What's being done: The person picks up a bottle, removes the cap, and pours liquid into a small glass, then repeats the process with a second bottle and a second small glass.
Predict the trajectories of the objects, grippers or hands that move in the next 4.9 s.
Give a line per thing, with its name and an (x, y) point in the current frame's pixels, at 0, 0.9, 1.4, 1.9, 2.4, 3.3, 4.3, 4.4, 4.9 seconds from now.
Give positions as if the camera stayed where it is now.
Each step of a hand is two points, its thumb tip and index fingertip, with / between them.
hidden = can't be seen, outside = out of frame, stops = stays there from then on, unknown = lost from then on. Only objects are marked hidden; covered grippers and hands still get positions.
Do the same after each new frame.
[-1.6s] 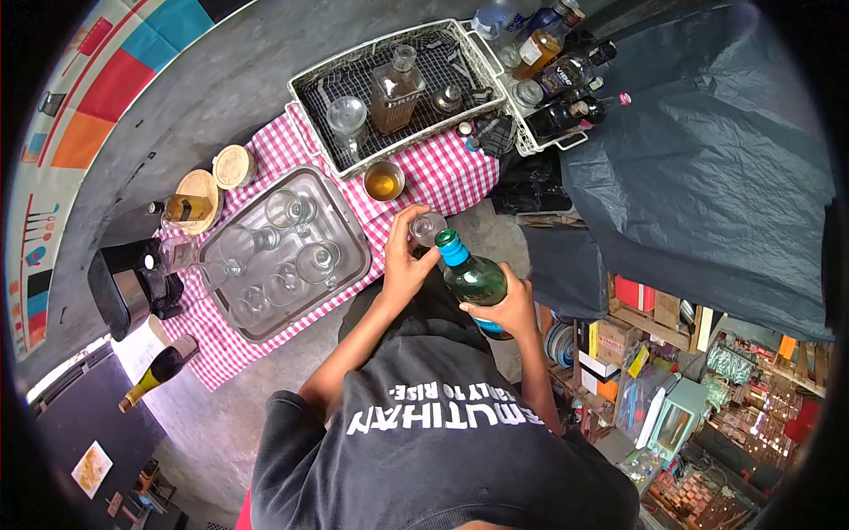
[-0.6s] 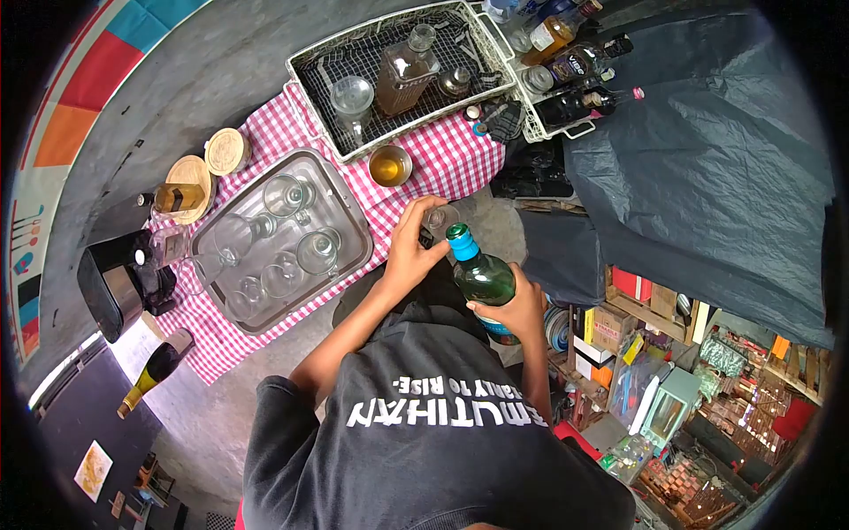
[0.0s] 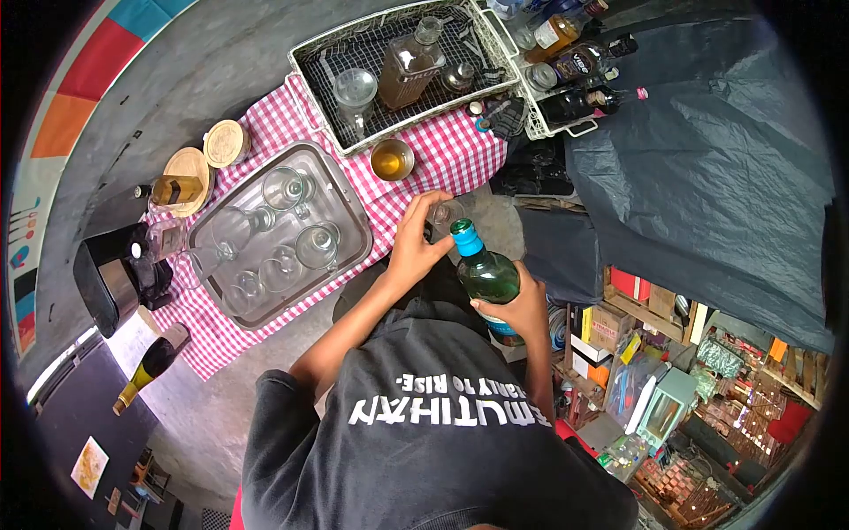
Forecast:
small clear shot glass: (446, 217) (447, 213) (452, 212) (455, 213) (457, 214) (458, 214) (457, 210) stops
left hand: (453, 235)/(447, 197) (454, 233)/(450, 192) (458, 231)/(456, 192) (460, 232)/(459, 193) (463, 235)/(463, 195) (463, 234)/(464, 195) (463, 231)/(464, 192) (462, 231)/(463, 192) (464, 226)/(459, 184)

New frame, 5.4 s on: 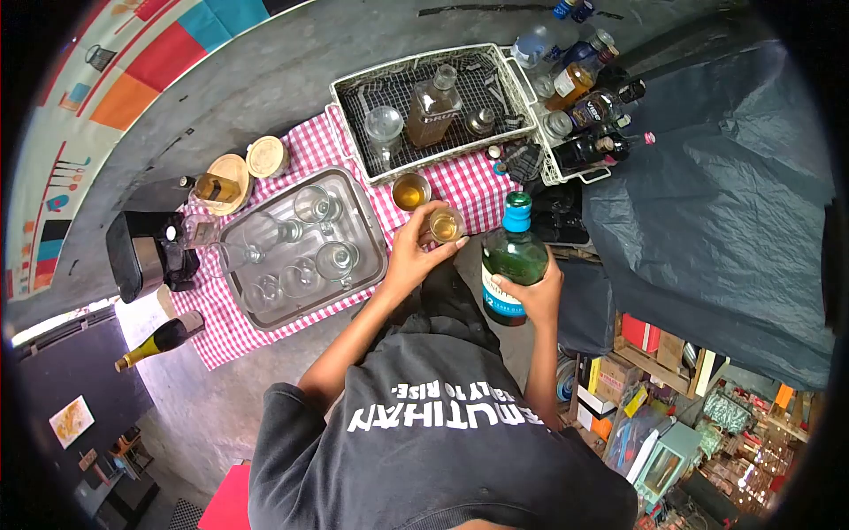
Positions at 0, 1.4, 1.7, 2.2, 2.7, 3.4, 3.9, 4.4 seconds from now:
green bottle with blue neck: (513, 260) (482, 156) (473, 156) (474, 158) (475, 165) stops
small clear shot glass: (443, 227) (407, 222) (408, 219) (409, 221) (416, 210) (425, 207) (456, 214) (460, 223)
left hand: (458, 244)/(445, 207) (429, 225)/(397, 210) (431, 223)/(399, 207) (430, 225)/(399, 208) (438, 215)/(407, 197) (444, 213)/(416, 194) (472, 225)/(450, 198) (481, 231)/(455, 204)
right hand: (495, 279)/(520, 251) (476, 174)/(482, 142) (468, 177)/(471, 148) (471, 179)/(470, 146) (471, 184)/(484, 142) (488, 186)/(508, 141) (473, 238)/(471, 196) (461, 235)/(456, 204)

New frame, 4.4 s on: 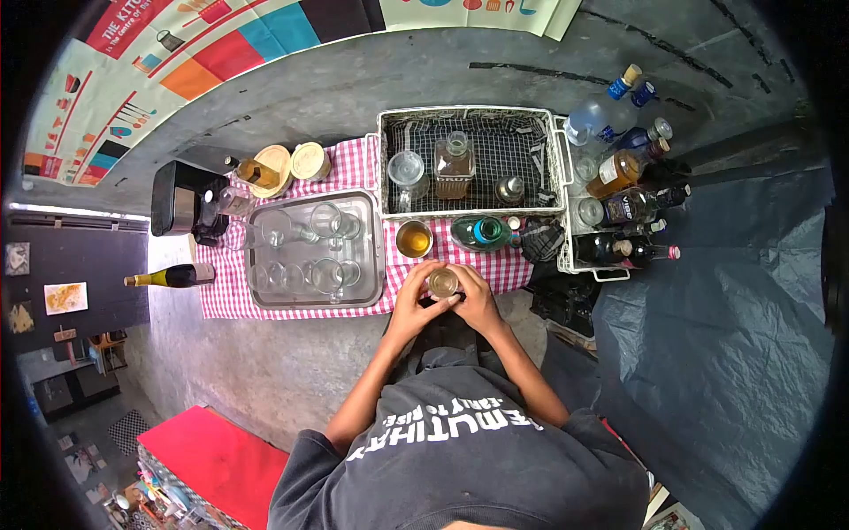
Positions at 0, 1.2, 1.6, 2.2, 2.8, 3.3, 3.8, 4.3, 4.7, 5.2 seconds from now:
small clear shot glass: (442, 284) (454, 272) (424, 289) (392, 313) (378, 321) (378, 320) (383, 323) stops
metal shaker cup: (414, 240) (416, 240) (414, 270) (388, 306) (378, 311) (379, 314) (381, 317) stops
left hand: (455, 299)/(442, 265) (430, 255)/(404, 221) (427, 294)/(407, 248) (396, 329)/(386, 280) (384, 333)/(375, 289) (387, 335)/(378, 290) (390, 338)/(385, 293) (392, 339)/(385, 296) (394, 340)/(387, 295) (396, 337)/(389, 290)
right hand: (442, 294)/(447, 264) (441, 287)/(453, 258) (412, 302)/(433, 274) (380, 325)/(406, 305) (364, 329)/(391, 312) (365, 329)/(389, 313) (369, 330)/(393, 315) (370, 333)/(394, 319) (371, 332)/(395, 317) (375, 328)/(396, 314)

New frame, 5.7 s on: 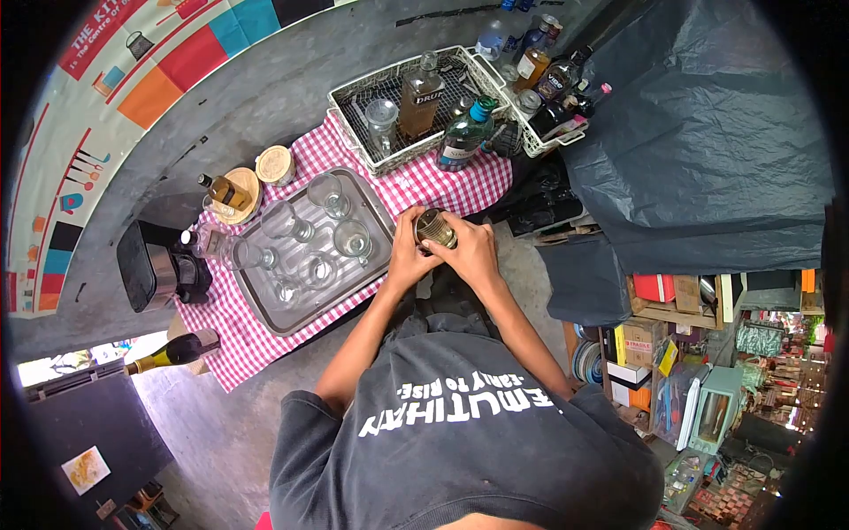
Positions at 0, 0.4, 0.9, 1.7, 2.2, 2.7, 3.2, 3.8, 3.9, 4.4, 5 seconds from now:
small clear shot glass: (438, 229) (435, 230) (435, 230) (440, 231) (440, 231) (440, 230) (440, 232) (436, 235) (435, 235) (428, 229) (429, 213)
metal shaker cup: (431, 232) (427, 233) (428, 233) (432, 234) (432, 234) (433, 234) (432, 235) (429, 238) (428, 238) (420, 234) (421, 216)
left hand: (447, 250)/(421, 209) (443, 251)/(421, 210) (443, 251)/(420, 208) (445, 251)/(425, 209) (447, 251)/(425, 210) (447, 252)/(426, 208) (447, 253)/(425, 209) (442, 254)/(422, 212) (442, 254)/(421, 212) (436, 248)/(413, 207) (434, 236)/(412, 196)
right hand: (428, 244)/(442, 218) (423, 244)/(438, 217) (424, 244)/(437, 218) (427, 246)/(441, 218) (428, 246)/(443, 219) (431, 243)/(443, 219) (432, 245)/(443, 220) (427, 246)/(440, 221) (427, 248)/(438, 222) (419, 241)/(430, 218) (418, 228)/(439, 209)

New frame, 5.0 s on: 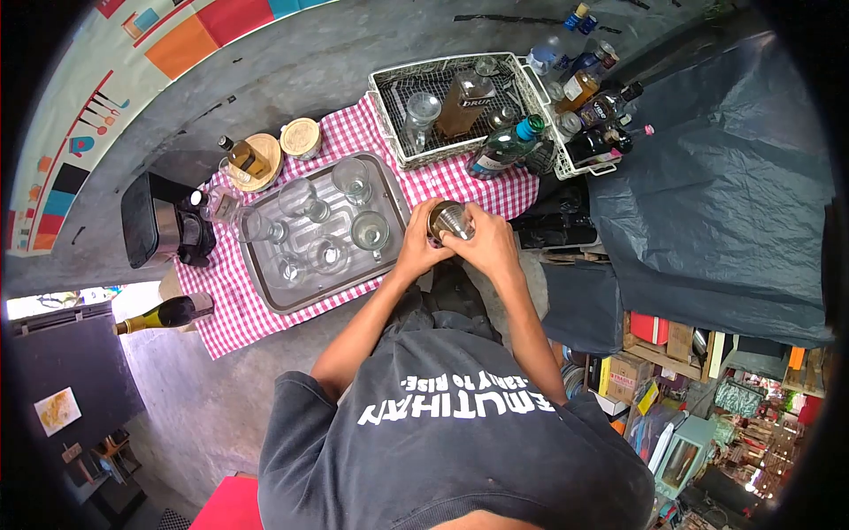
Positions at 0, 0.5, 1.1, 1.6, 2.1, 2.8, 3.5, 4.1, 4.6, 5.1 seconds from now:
small clear shot glass: (456, 223) (471, 219) (508, 198) (525, 201) (519, 198) (505, 201) (470, 178) (477, 165) (469, 166) (468, 160)
metal shaker cup: (447, 224) (452, 218) (447, 195) (441, 178) (444, 174) stops
left hand: (455, 245)/(440, 200) (462, 240)/(440, 197) (467, 208)/(428, 182) (455, 191)/(422, 164) (459, 191)/(423, 160) (511, 217)/(498, 183) (488, 185)/(466, 165) (493, 173)/(471, 152) (485, 171)/(463, 155) (486, 166)/(462, 149)
right hand: (444, 236)/(467, 220) (466, 231)/(483, 228) (502, 209)/(509, 197) (515, 211)/(522, 194) (516, 214)/(518, 191) (504, 217)/(499, 192) (532, 162)/(532, 136) (506, 168)/(506, 121) (505, 171)/(496, 142) (497, 171)/(494, 136)

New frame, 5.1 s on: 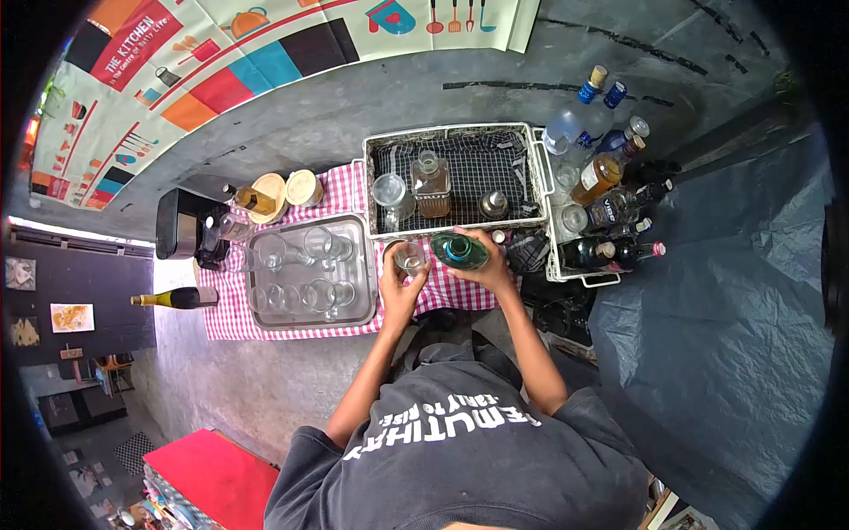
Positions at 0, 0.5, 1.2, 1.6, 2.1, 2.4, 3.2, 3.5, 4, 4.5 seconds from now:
green bottle with blue neck: (459, 252) (457, 247) (461, 305) (447, 328) (424, 357) (414, 361) (411, 366) (415, 369) stops
small clear shot glass: (410, 257) (400, 259) (401, 263) (410, 266) (401, 284) (398, 290) (400, 299) (404, 302) stops
left hand: (427, 267)/(407, 244) (419, 265)/(396, 245) (418, 272)/(399, 244) (422, 283)/(414, 248) (406, 303)/(408, 266) (397, 309)/(405, 272) (399, 315)/(406, 283) (402, 317)/(409, 284) (407, 318)/(412, 287) (404, 318)/(415, 289)
right hand: (446, 271)/(456, 231) (443, 269)/(454, 236) (446, 322)/(463, 291) (426, 345)/(448, 320) (404, 368)/(429, 350) (393, 371)/(421, 356) (392, 377)/(418, 359) stops

